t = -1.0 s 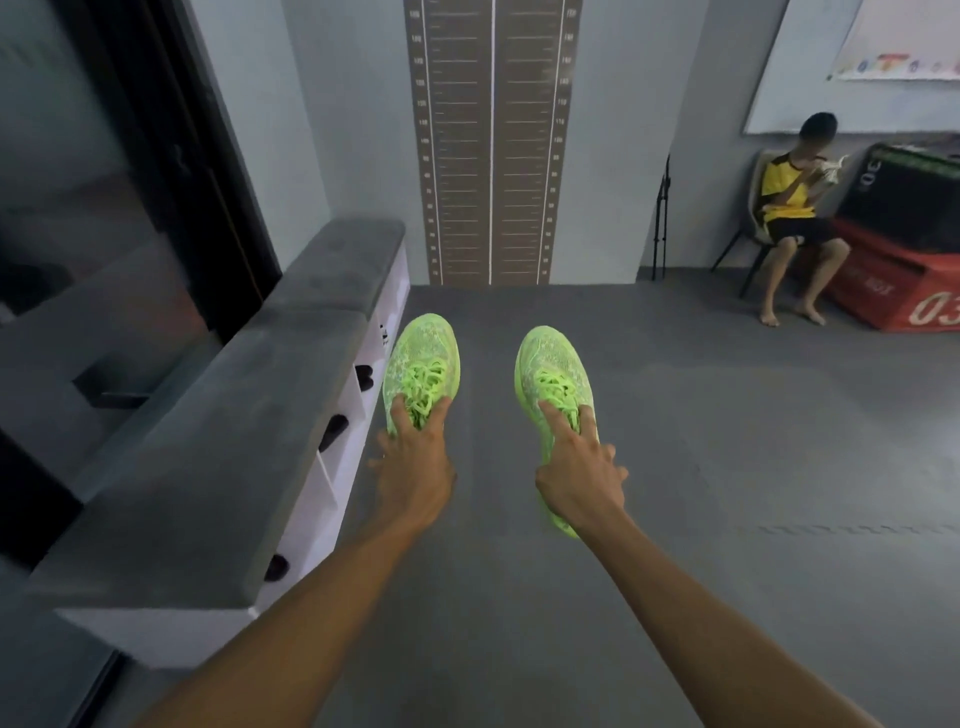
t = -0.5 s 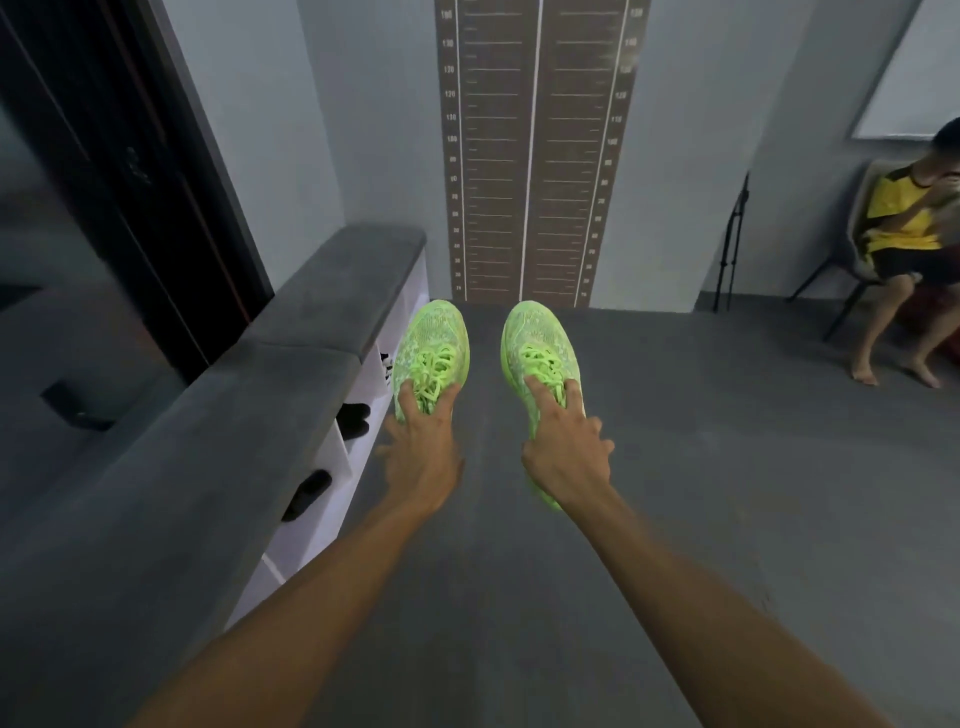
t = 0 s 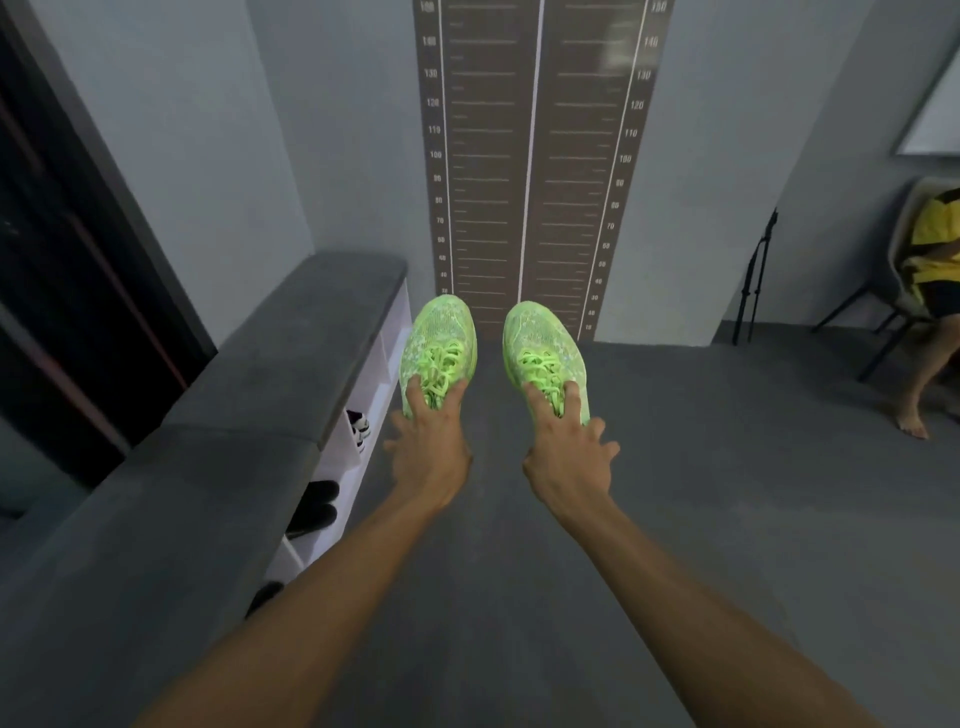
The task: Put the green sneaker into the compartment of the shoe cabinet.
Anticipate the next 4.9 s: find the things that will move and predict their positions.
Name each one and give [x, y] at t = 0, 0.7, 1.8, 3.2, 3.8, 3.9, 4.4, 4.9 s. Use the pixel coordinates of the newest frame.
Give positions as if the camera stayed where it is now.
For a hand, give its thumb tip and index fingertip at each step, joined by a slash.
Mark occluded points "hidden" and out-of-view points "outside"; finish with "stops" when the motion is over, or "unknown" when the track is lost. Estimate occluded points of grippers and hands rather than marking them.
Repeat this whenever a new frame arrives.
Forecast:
neon green sneaker: [437, 378] [432, 226] [365, 235] [426, 378] [376, 396] [374, 397] [361, 402] [354, 404]
neon green sneaker: [547, 384] [484, 219] [380, 217] [438, 347] [386, 379] [385, 380] [370, 385] [360, 390]
left hand: [451, 434]/[457, 371] [445, 255]/[444, 224] [389, 244]/[367, 232] [432, 372]/[413, 362] [386, 391]/[372, 387] [384, 390]/[370, 388] [369, 395]/[355, 394] [361, 396]/[349, 397]
right hand: [541, 447]/[534, 377] [488, 250]/[477, 215] [397, 233]/[375, 215] [440, 352]/[418, 347] [387, 384]/[373, 376] [385, 384]/[372, 377] [371, 389]/[360, 384] [357, 386]/[351, 385]

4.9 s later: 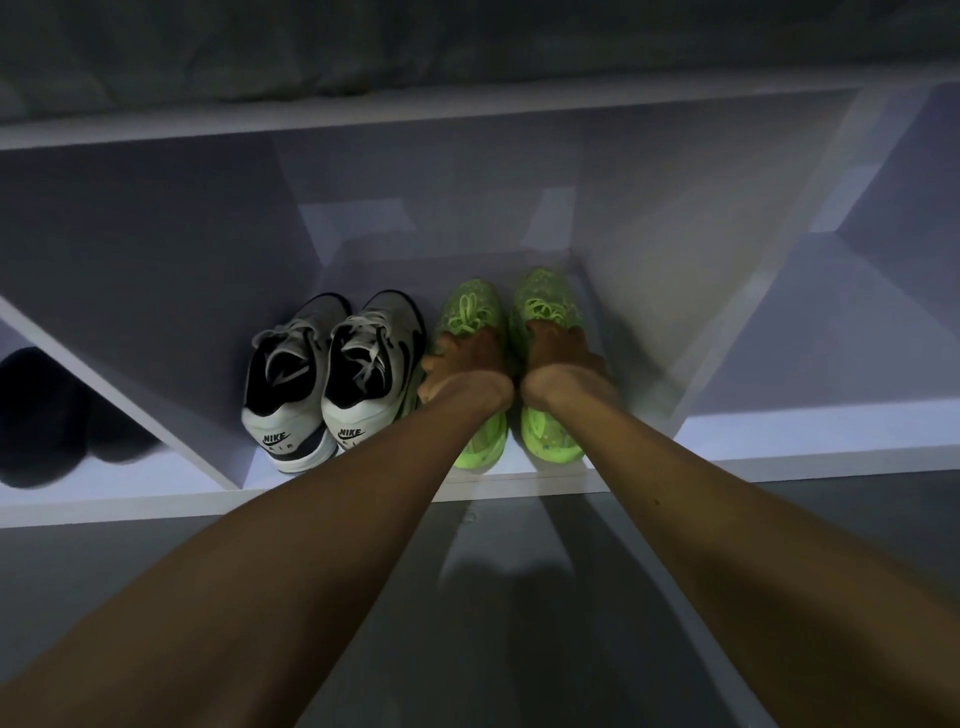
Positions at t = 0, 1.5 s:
neon green sneaker: [473, 372] [437, 403]
neon green sneaker: [550, 365] [546, 390]
left hand: [506, 374]/[493, 342] [427, 600]/[403, 461]
right hand: [534, 339]/[547, 326] [463, 589]/[456, 450]

